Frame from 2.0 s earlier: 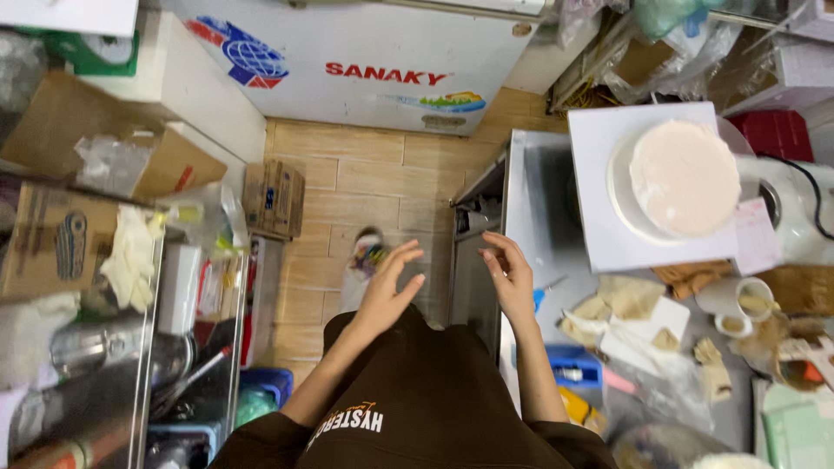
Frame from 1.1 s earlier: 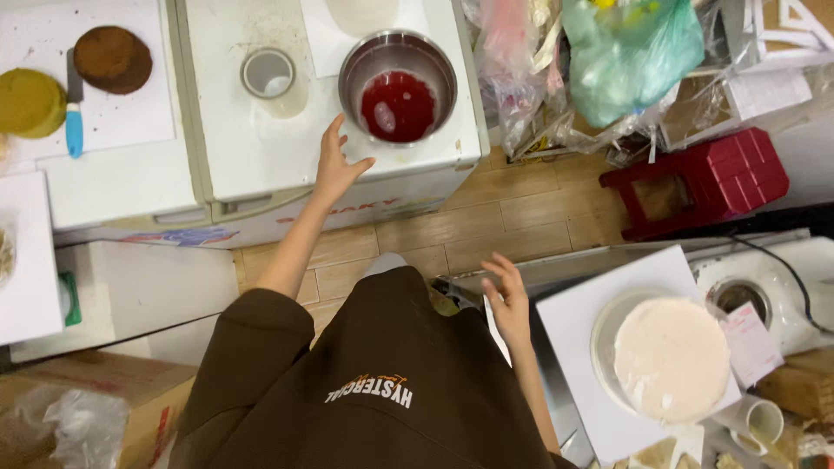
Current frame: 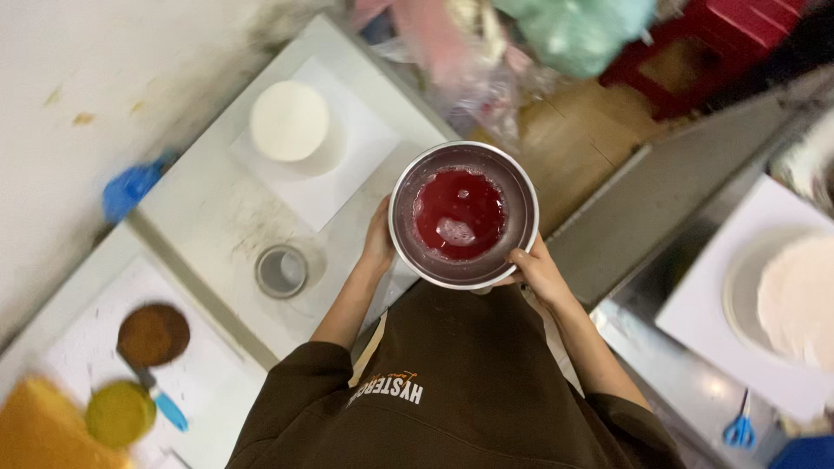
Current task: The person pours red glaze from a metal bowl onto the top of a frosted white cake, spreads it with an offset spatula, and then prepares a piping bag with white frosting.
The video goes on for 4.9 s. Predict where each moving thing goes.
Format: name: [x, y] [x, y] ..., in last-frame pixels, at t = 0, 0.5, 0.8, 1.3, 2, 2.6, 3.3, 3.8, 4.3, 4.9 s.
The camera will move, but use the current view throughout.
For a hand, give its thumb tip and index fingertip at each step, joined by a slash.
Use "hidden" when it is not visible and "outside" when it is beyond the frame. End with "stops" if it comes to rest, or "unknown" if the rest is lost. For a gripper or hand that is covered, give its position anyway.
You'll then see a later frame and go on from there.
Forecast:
metal bowl of red glaze: [464, 215] [619, 289] [798, 401] outside outside outside outside outside outside outside
left hand: [397, 210]/[405, 195] [599, 251]/[632, 258] [742, 341]/[782, 368] [809, 390]/outside [614, 270]/[623, 278] [606, 283]/[612, 290] [624, 285]/[621, 293] [625, 291]/[629, 298] [625, 295]/[632, 302] [635, 308]/[634, 331]
right hand: [511, 256]/[517, 218] [655, 362]/[671, 334] outside outside outside outside outside outside outside outside

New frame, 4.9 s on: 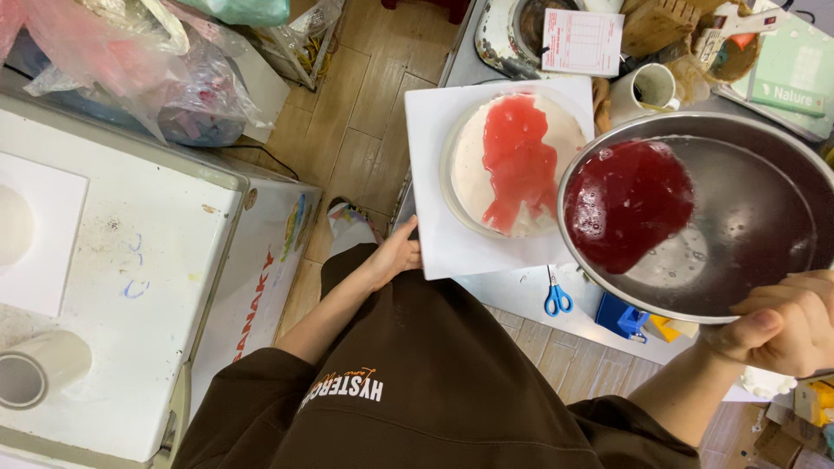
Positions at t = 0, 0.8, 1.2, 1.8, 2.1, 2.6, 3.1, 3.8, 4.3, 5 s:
metal bowl of red glaze: [697, 216] [708, 250] [680, 247] [659, 256] [646, 258] [650, 263] [682, 261] [744, 285] [692, 295] [339, 230]
left hand: [410, 218]/[438, 236] [368, 200]/[391, 196] [397, 210]/[411, 203] [412, 215]/[424, 210] [420, 218]/[428, 213] [419, 218]/[437, 221] [416, 217]/[429, 219] [445, 275]/[459, 277] [475, 295]/[515, 220] [297, 283]/[279, 229]
right hand: [766, 309]/[740, 302] [786, 353]/[752, 342] [746, 340]/[729, 323] [707, 334]/[702, 332] [687, 325]/[688, 328] [685, 328]/[691, 332] [743, 349]/[721, 337] [823, 445]/[774, 405] outside/[711, 400] [552, 298]/[561, 274]

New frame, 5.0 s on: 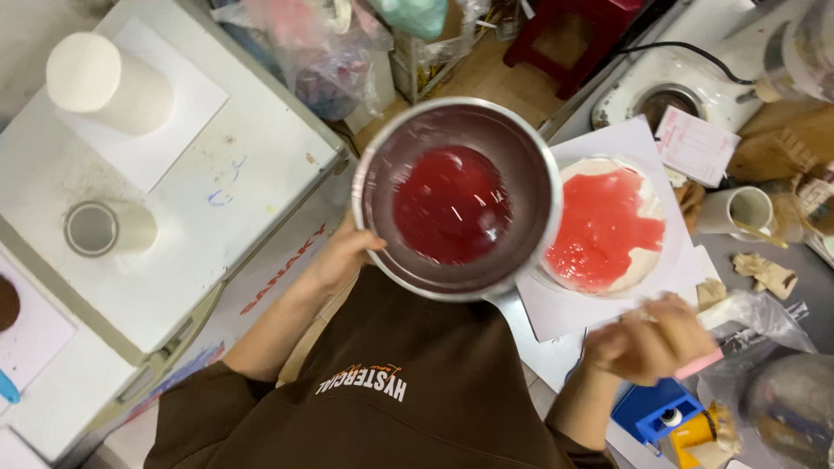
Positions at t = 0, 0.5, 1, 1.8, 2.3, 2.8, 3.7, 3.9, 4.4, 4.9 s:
metal bowl of red glaze: [457, 199] [256, 142] [200, 139] [210, 122] stops
round frosted cake on square white board: [602, 227] [602, 227] [592, 213] [593, 216] [604, 216] [600, 210] [606, 227] [608, 227] [597, 225] [594, 225]
left hand: [380, 240]/[379, 192] [245, 205]/[216, 177] [222, 193]/[194, 191] [468, 182]/[470, 163] [486, 179]/[493, 161] [482, 180]/[488, 162] [486, 184]/[493, 170] [486, 185]/[493, 171] [484, 185]/[490, 170] [485, 192]/[490, 178]
right hand: [622, 328]/[634, 312] [680, 321]/[692, 318] [657, 278]/[657, 269] [657, 279]/[651, 252] [667, 281]/[658, 266] [665, 276]/[651, 263] [673, 296]/[650, 294] [684, 301]/[684, 286] [661, 286]/[672, 281] [668, 277]/[661, 264]

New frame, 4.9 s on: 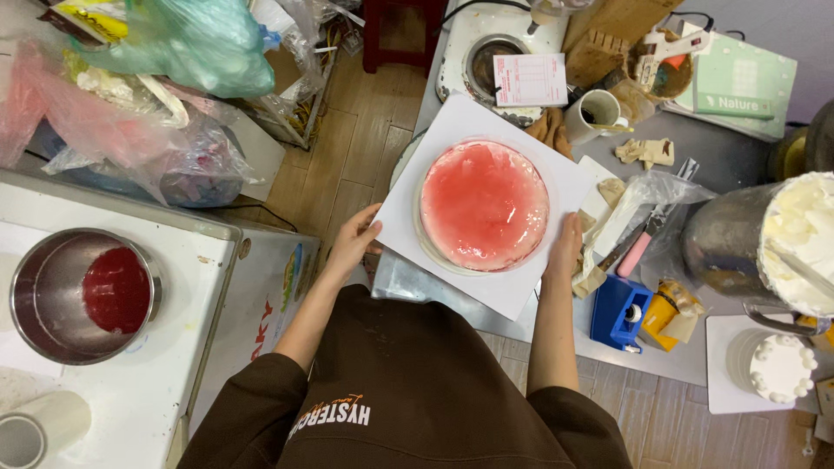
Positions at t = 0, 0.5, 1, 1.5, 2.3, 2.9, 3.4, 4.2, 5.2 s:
round frosted cake on square white board: [483, 206] [484, 205] [487, 201] [495, 194] [491, 194] [490, 184] [481, 179] [478, 176] [470, 172]
left hand: [381, 222]/[381, 206] [379, 228]/[383, 221] [381, 226]/[387, 220] [347, 258]/[358, 246] [286, 350]/[307, 341] [331, 335]/[350, 326] [368, 321]/[384, 313] [376, 318]/[390, 311] [359, 307]/[394, 280]
right hand: [574, 214]/[567, 203] [578, 245]/[558, 227] [583, 261]/[566, 245] [566, 292]/[552, 275] [434, 290]/[455, 263] [460, 287]/[453, 268] [539, 289]/[516, 267] [536, 287]/[515, 275] [459, 282]/[438, 278]

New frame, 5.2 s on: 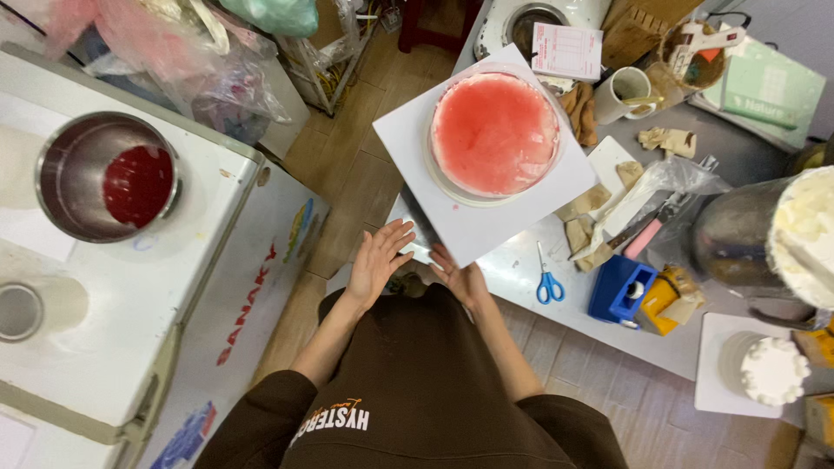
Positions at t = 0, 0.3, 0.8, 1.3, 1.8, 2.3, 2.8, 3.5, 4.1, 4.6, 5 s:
pink-handled offset spatula: [669, 211] [669, 211] [669, 211] [669, 211] [669, 211] [669, 211] [669, 211] [673, 208] [668, 204] [733, 280] [546, 140]
left hand: [365, 232]/[402, 220] [381, 229]/[414, 223] [368, 209]/[399, 203] [368, 198]/[400, 197] [365, 204]/[397, 202] [373, 210]/[400, 210] [376, 215]/[401, 217] [369, 228]/[392, 229] [381, 222]/[406, 225] [391, 201]/[417, 204] [382, 191]/[407, 192]
right hand: [462, 248]/[442, 242] [458, 247]/[436, 244] [456, 246]/[436, 239] [456, 245]/[437, 237] [565, 265]/[555, 258] [533, 279]/[555, 279] [598, 259]/[605, 250] [645, 215]/[695, 212] [654, 219]/[675, 219] [727, 363]/[751, 338] [578, 216]/[583, 193]

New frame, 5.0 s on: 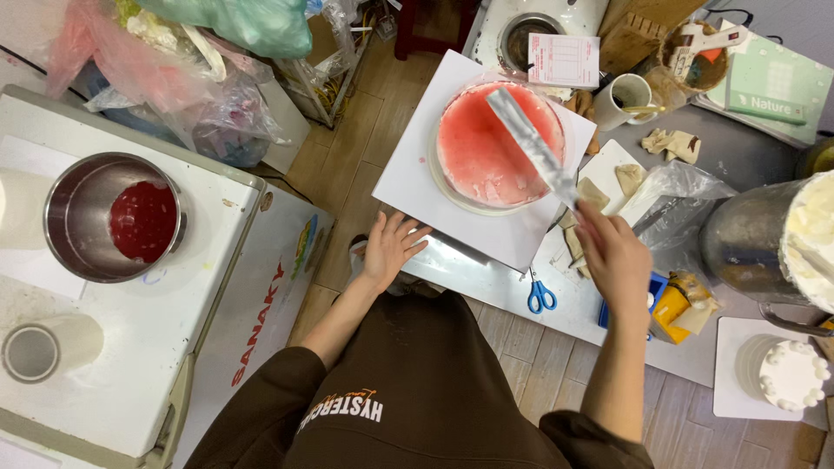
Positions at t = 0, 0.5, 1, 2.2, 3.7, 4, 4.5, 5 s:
pink-handled offset spatula: [540, 156] [515, 144] [509, 148] [509, 150] [571, 178] [657, 189] [566, 269] [578, 272]
left hand: [380, 212]/[406, 209] [376, 216]/[406, 210] [374, 216]/[404, 209] [377, 217]/[406, 212] [366, 206]/[398, 206] [366, 205]/[399, 201] [371, 208]/[404, 204] [398, 239]/[423, 240]
right hand: [577, 229]/[581, 205] [554, 205]/[557, 181] [551, 209]/[554, 185] [552, 209]/[554, 185] [571, 257]/[589, 223] [614, 272]/[638, 254] [555, 297]/[564, 284] [568, 304]/[568, 287]

